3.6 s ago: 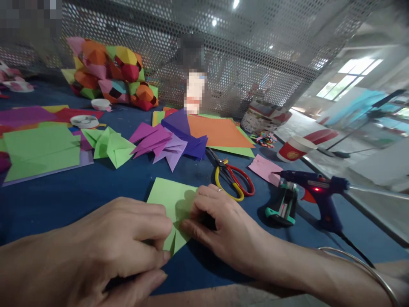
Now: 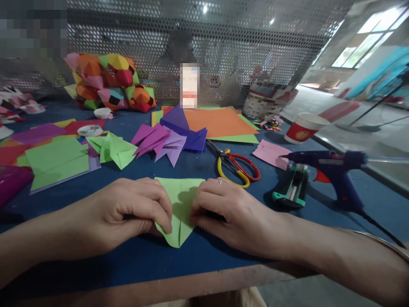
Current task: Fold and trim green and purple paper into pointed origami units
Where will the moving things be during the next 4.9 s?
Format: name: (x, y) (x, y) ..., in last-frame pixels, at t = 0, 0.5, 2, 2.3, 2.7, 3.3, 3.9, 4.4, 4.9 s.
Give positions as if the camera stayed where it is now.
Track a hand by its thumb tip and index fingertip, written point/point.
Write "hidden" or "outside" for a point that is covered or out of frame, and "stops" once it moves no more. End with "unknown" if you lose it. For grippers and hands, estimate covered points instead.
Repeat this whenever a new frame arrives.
light green origami paper: (178, 207) (182, 207) (182, 202) (180, 202) (179, 202) (176, 202) (179, 196) (185, 207) (177, 211)
scissors with red and yellow handles: (230, 163) (230, 163) (230, 163) (230, 163) (230, 163) (230, 163) (230, 163) (228, 161) (199, 210)
left hand: (164, 216)/(168, 240) (178, 217)/(166, 231) (174, 213)/(160, 217) (175, 215)/(149, 207) (169, 203)/(147, 197) (158, 175)/(154, 180) (164, 232)/(187, 239) (172, 225)/(182, 241) (168, 222)/(165, 251)
right hand: (190, 213)/(192, 223) (182, 232)/(189, 233) (202, 249)/(175, 256) (203, 251)/(175, 257) (203, 250)/(177, 257) (203, 249)/(180, 260) (208, 246)/(179, 258) (234, 168)/(231, 160) (167, 210)/(188, 196)

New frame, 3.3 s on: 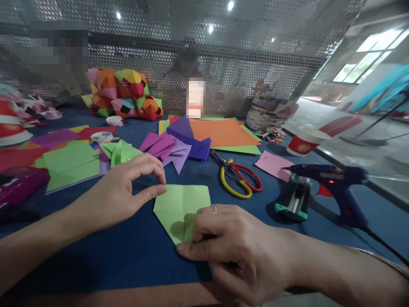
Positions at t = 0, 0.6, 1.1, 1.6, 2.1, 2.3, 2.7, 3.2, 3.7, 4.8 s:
light green origami paper: (181, 209) (184, 203) (190, 215) (182, 217) (181, 216) (182, 216) (187, 217) (188, 217) (179, 215) (188, 208)
scissors with red and yellow handles: (233, 172) (233, 172) (232, 171) (204, 219) (197, 215) (202, 207) (215, 189) (223, 187) (184, 225) (197, 229)
left hand: (166, 182)/(161, 186) (170, 237)/(192, 246) (177, 231)/(186, 248) (173, 228)/(169, 257) (176, 229)/(164, 259) (176, 226)/(173, 255) (174, 229)/(193, 247) (174, 222)/(192, 233) (173, 213)/(182, 204) (170, 204)/(181, 189)
right hand: (206, 258)/(184, 267) (212, 254)/(182, 265) (237, 178)/(234, 170) (175, 215)/(194, 204) (177, 225)/(183, 211) (185, 221)/(186, 202) (198, 192)/(202, 183) (199, 188)/(209, 178) (157, 235)/(175, 218) (175, 218)/(193, 202)

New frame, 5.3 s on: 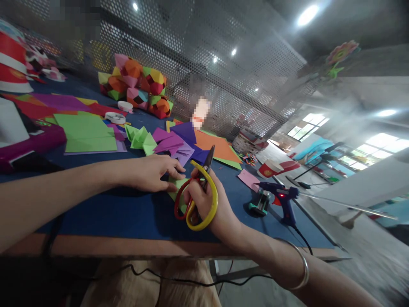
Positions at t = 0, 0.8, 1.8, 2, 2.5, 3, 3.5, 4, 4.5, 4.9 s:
light green origami paper: (180, 194) (184, 196) (183, 196) (189, 197) (189, 197) (204, 178) (201, 195) (198, 194) (194, 194) (197, 191)
scissors with red and yellow handles: (200, 189) (213, 198) (216, 197) (238, 182) (220, 178) (232, 176) stops
left hand: (174, 188)/(185, 184) (169, 179)/(181, 183) (170, 179)/(184, 182) (170, 179)/(184, 182) (172, 178)/(183, 181) (210, 210)/(208, 199) (183, 196)/(190, 215) (176, 202)/(192, 223) (178, 202)/(193, 224) (181, 204)/(200, 219)
right hand: (183, 183)/(190, 176) (196, 193)/(203, 185) (194, 194)/(201, 191) (215, 172)/(219, 178) (215, 181)/(203, 168) (211, 186)/(204, 194) (204, 221)/(202, 222) (197, 202)/(207, 210) (195, 201)/(203, 202) (196, 201)/(206, 201)

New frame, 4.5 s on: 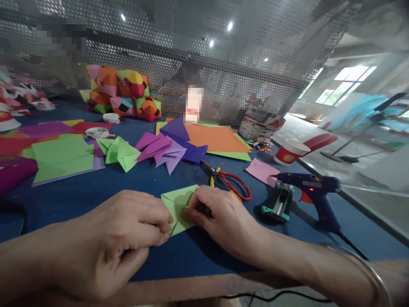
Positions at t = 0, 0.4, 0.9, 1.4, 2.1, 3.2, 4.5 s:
light green origami paper: (180, 208) (183, 204) (190, 206) (189, 206) (191, 207) hidden (194, 209)
scissors with red and yellow handles: (224, 179) (224, 179) (224, 179) (224, 179) (231, 175) (211, 197) (232, 175)
left hand: (147, 229)/(170, 256) (152, 229)/(185, 243) (159, 239)/(194, 250) (152, 230)/(190, 251) (154, 216)/(184, 237) unknown
right hand: (189, 212)/(193, 216) (190, 212)/(197, 214) (186, 217)/(193, 199) (199, 210)/(195, 193) (226, 182)/(221, 166) (190, 197)/(197, 186) (204, 190)/(194, 183)

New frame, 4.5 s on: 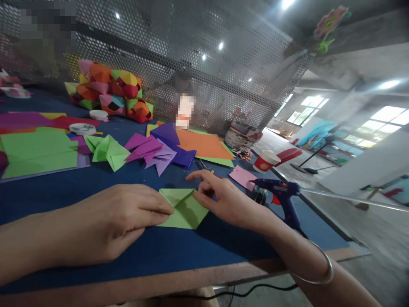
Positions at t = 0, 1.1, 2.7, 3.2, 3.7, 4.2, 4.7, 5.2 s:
light green origami paper: (183, 209) (180, 217) (175, 212) (174, 213) (179, 215) (179, 215) (177, 216) (173, 213)
scissors with red and yellow handles: (208, 171) (208, 171) (208, 171) (208, 171) (208, 171) (212, 181) (219, 185) (201, 204)
left hand: (149, 211)/(173, 224) (147, 240)/(175, 261) (155, 239)/(181, 252) unknown
right hand: (192, 191)/(183, 185) (193, 243)/(194, 235) (172, 222)/(192, 203) (191, 210)/(193, 202) (195, 204)/(191, 200) (219, 186)/(214, 183) (192, 185)/(198, 181) (169, 215)/(182, 203)

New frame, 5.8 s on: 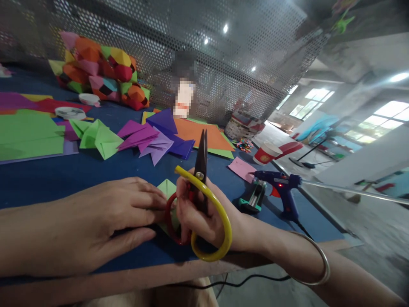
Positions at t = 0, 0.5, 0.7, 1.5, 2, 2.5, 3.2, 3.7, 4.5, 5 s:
light green origami paper: (167, 205) (170, 207) (171, 207) (167, 206) (170, 206) (172, 207) (167, 205) (162, 138) (161, 149) (155, 153)
scissors with red and yellow handles: (199, 194) (205, 177) (208, 173) (200, 193) (205, 175) (211, 171) (220, 182) (225, 179) stops
left hand: (154, 220)/(168, 236) (153, 224)/(175, 225) (145, 214)/(175, 218) (156, 225)/(167, 234) (154, 224)/(179, 224) (154, 224)/(176, 223) (162, 212)/(179, 181) (168, 138)/(165, 128) (158, 135)/(153, 134) (157, 131)/(153, 130)
right hand: (168, 219)/(176, 202) (183, 194)/(187, 184) (189, 189)/(191, 179) (173, 214)/(180, 199) (188, 190)/(189, 180) (197, 178)/(197, 170) (210, 165)/(207, 162) (150, 139)/(159, 140) (158, 155)/(165, 154) (155, 163)/(163, 160)

